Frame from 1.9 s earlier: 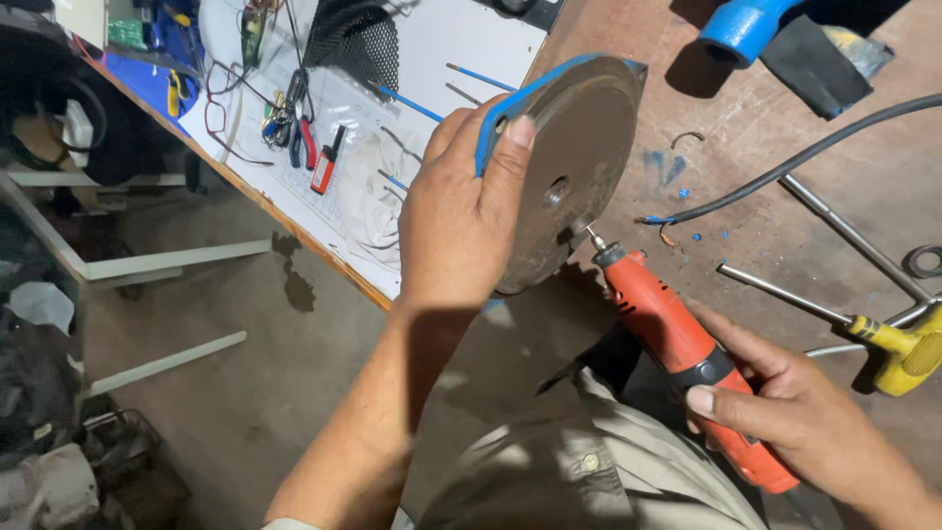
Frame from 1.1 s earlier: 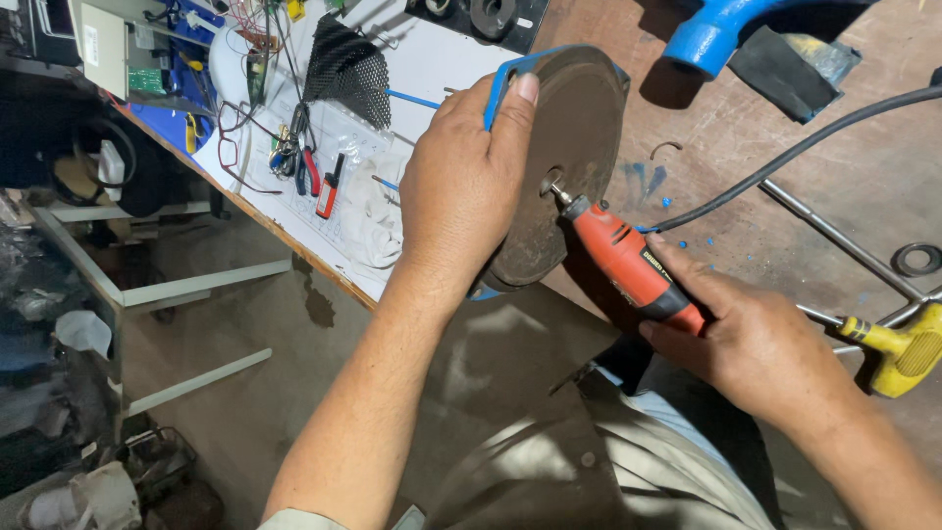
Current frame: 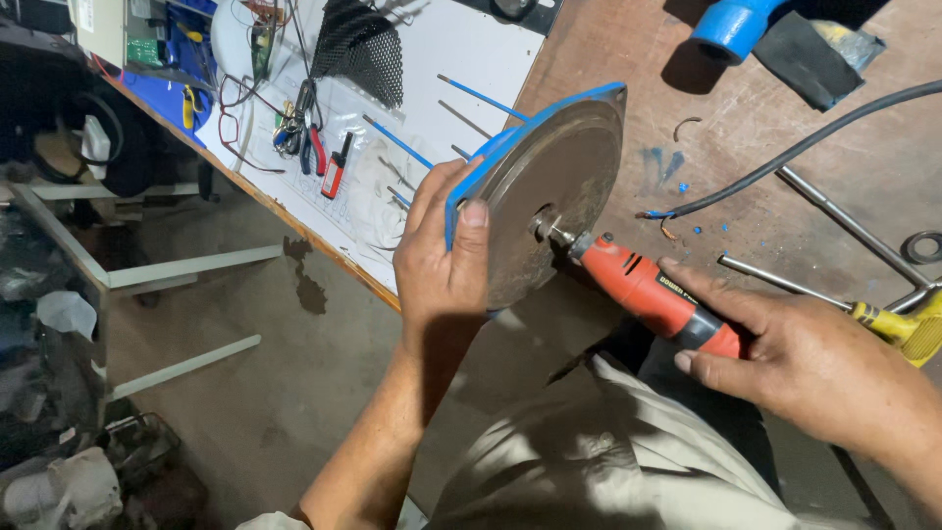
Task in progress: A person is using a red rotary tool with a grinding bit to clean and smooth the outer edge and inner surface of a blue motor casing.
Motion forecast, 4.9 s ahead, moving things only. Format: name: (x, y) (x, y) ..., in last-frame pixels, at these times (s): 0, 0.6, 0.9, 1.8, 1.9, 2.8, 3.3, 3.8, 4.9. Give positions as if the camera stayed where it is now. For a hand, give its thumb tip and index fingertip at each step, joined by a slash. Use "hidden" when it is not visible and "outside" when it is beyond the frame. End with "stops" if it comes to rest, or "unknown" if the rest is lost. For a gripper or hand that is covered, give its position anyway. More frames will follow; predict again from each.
red rotary tool: (662, 302) (656, 338) (678, 367) (699, 364) (694, 344) (673, 297) (667, 284) (712, 297) (705, 299)
blue motor casing plate with long bolts: (539, 199) (499, 231) (498, 241) (539, 208) (538, 197) (535, 190) (535, 187) (533, 190) (531, 193)
left hand: (474, 217)/(480, 174) (444, 281)/(458, 237) (457, 287)/(464, 231) (532, 249)/(485, 199) (537, 230)/(506, 189) (510, 207)/(495, 195) (510, 204)/(500, 204) stops
right hand: (690, 374)/(671, 273) (662, 381)/(629, 302) (691, 415)/(667, 326) (713, 437)/(711, 330) (716, 420)/(712, 314) (694, 354)/(663, 256) (700, 348)/(665, 246) (730, 358)/(689, 258) (716, 350)/(669, 269)

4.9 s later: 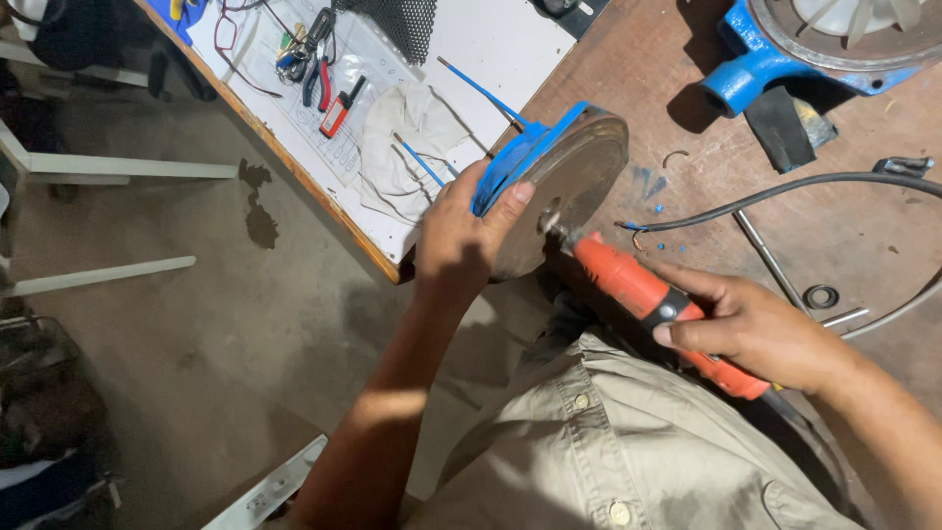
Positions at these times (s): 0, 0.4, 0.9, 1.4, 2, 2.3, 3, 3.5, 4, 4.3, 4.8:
red rotary tool: (658, 305) (640, 295) (654, 304) (697, 342) (668, 304) (631, 291) (653, 295) (627, 282) (658, 295) (630, 291) (624, 292)
left hand: (525, 196)/(509, 190) (525, 196)/(511, 193) (525, 194)/(496, 176) (565, 205)/(580, 155) (514, 235)/(498, 180) (516, 219)/(491, 178) stops
right hand: (657, 346)/(634, 275) (648, 344)/(640, 260) (656, 349)/(641, 265) (704, 390)/(684, 305) (678, 366)/(671, 273) (646, 348)/(637, 253) (664, 345)/(646, 252) (643, 341)/(626, 246) (666, 347)/(654, 251) (640, 346)/(632, 255) (634, 350)/(631, 260)

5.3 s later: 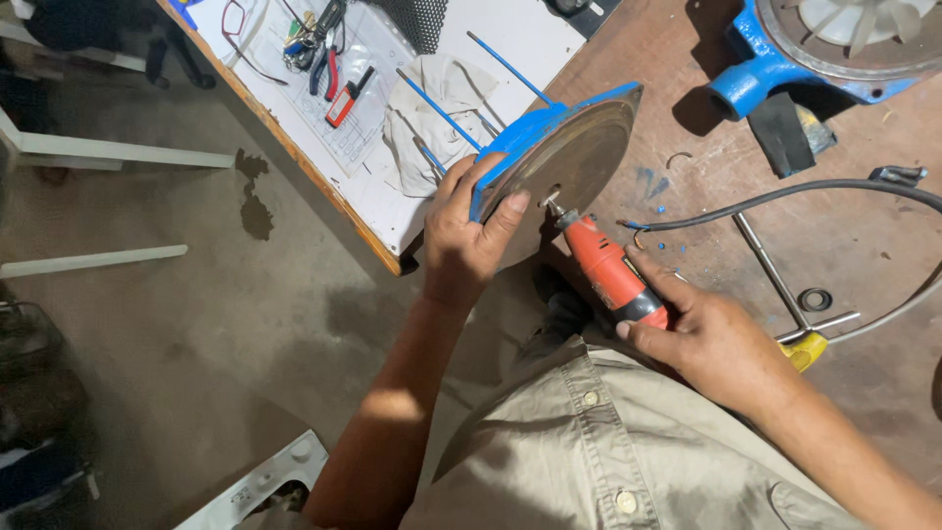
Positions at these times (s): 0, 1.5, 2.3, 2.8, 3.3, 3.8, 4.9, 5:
red rotary tool: (620, 286) (620, 284) (628, 275) (656, 288) (630, 271) (674, 315) (660, 271) (655, 261)
blue motor casing plate with long bolts: (551, 171) (555, 172) (555, 171) (556, 173) (556, 167) (557, 168) (572, 150) (571, 149)
left hand: (519, 205)/(501, 165) (523, 199)/(507, 161) (524, 198)/(506, 160) (526, 197)/(507, 159) (528, 195)/(509, 156) (526, 195)/(524, 155) (535, 206)/(502, 217) (534, 209)/(508, 220)
right hand: (630, 341)/(631, 259) (634, 342)/(634, 258) (642, 335)/(634, 245) (665, 341)/(652, 247) (645, 334)/(636, 242) (675, 375)/(672, 284) (657, 325)/(661, 240) (656, 317)/(659, 231)

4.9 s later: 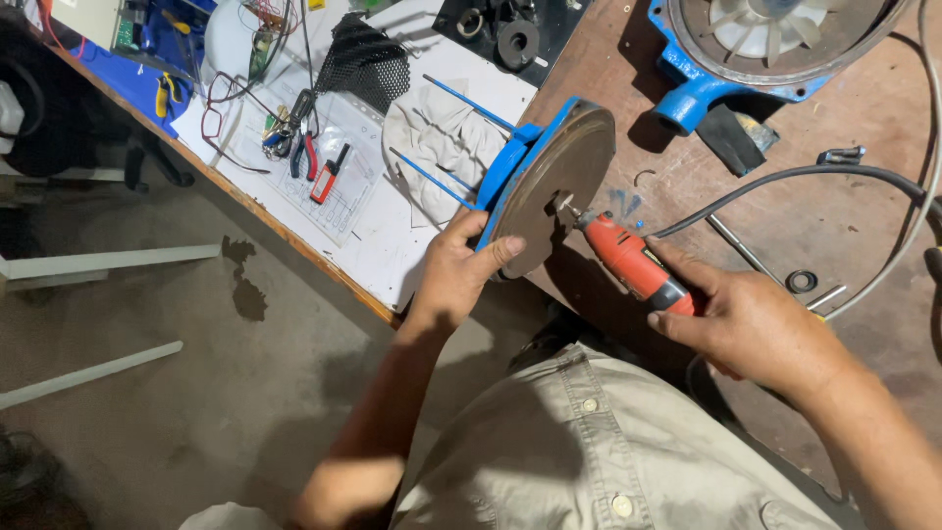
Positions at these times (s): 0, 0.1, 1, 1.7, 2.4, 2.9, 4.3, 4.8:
red rotary tool: (651, 280) (644, 271) (648, 278) (659, 292) (629, 288) (617, 294) (627, 290) (637, 265)
right hand: (661, 331)/(645, 250) (657, 323)/(641, 243) (657, 325)/(640, 246) (670, 337)/(655, 257) (636, 337)/(635, 260) (623, 346)/(627, 270) (633, 339)/(634, 261) (651, 317)/(634, 243)

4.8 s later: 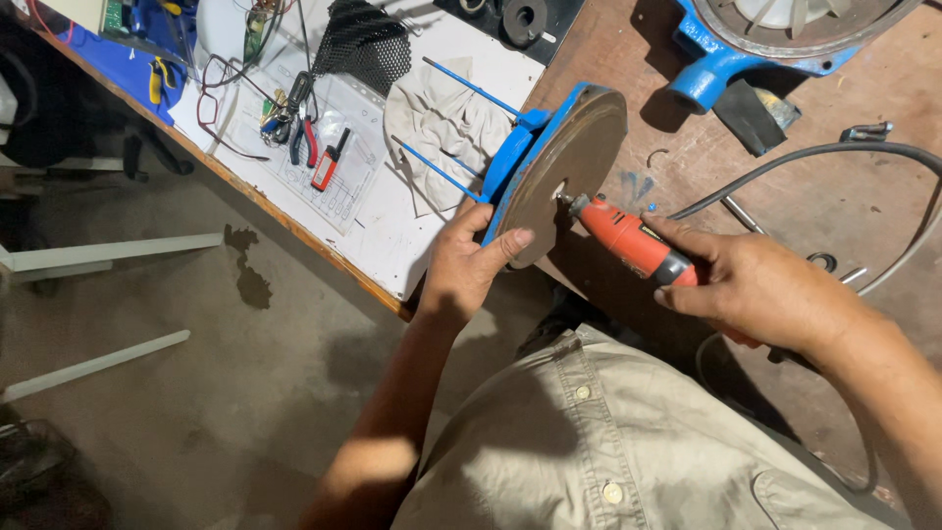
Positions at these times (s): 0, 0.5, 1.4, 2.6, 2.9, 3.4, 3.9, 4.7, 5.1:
red rotary tool: (652, 256) (645, 263) (692, 312) (632, 289) (618, 296) (631, 308) (614, 297) stops
blue motor casing plate with long bolts: (552, 172) (552, 175) (561, 164) (531, 213) stops
left hand: (528, 238)/(502, 254) (528, 240)/(507, 255) (584, 160)/(573, 95) (513, 245)/(505, 189) stops
right hand: (668, 310)/(649, 233) (661, 316)/(643, 235) (701, 361)/(691, 282) (659, 347)/(636, 261) (637, 351)/(621, 268) (652, 361)/(640, 279) (632, 353)/(621, 269) stops

